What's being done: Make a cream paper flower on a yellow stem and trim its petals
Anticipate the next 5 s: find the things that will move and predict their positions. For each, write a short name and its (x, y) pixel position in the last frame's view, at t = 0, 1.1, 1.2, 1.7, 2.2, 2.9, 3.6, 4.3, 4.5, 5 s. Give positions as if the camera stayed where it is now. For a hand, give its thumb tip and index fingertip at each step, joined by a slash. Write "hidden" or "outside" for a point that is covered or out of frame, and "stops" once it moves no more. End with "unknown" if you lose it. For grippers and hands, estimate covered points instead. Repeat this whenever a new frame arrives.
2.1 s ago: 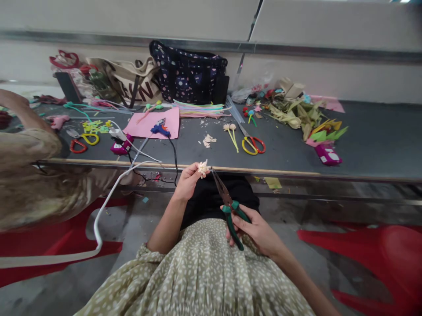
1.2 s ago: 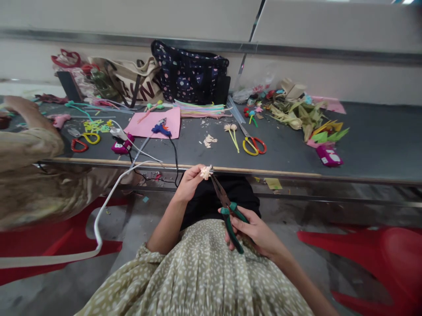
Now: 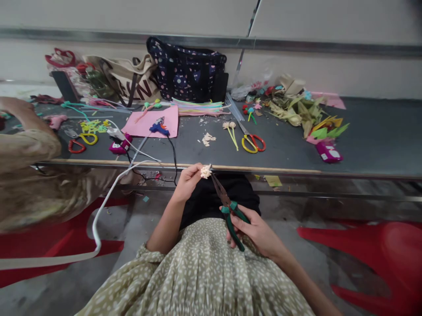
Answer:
cream paper flower on yellow stem: (206, 172) (208, 172) (206, 171) (200, 164) (201, 171) (202, 174) stops

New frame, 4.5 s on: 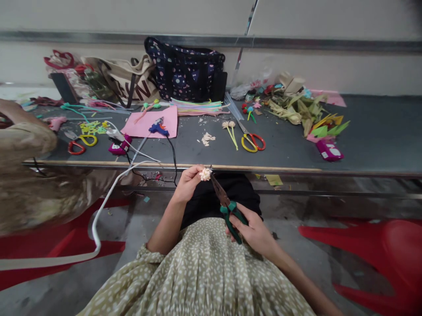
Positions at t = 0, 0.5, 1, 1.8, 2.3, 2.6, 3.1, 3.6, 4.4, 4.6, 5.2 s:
cream paper flower on yellow stem: (205, 175) (204, 174) (205, 174) (201, 166) (206, 170) (208, 172) (207, 173) (204, 170) (205, 175) stops

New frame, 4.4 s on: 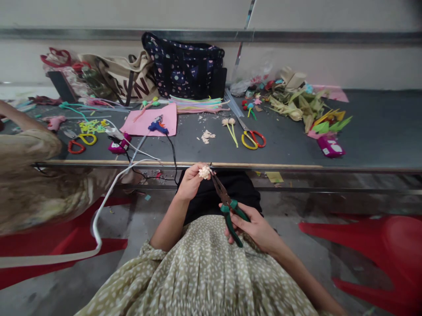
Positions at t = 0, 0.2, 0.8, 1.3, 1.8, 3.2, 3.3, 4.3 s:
cream paper flower on yellow stem: (204, 173) (205, 173) (205, 174) (205, 174) (204, 174) (203, 164) (202, 161) (199, 162)
left hand: (208, 172)/(207, 177) (208, 172)/(207, 176) (205, 172)/(206, 176) (205, 172)/(206, 176) (205, 172)/(206, 174) (204, 166)/(204, 169) (203, 165)/(204, 165) (202, 165)/(206, 164)

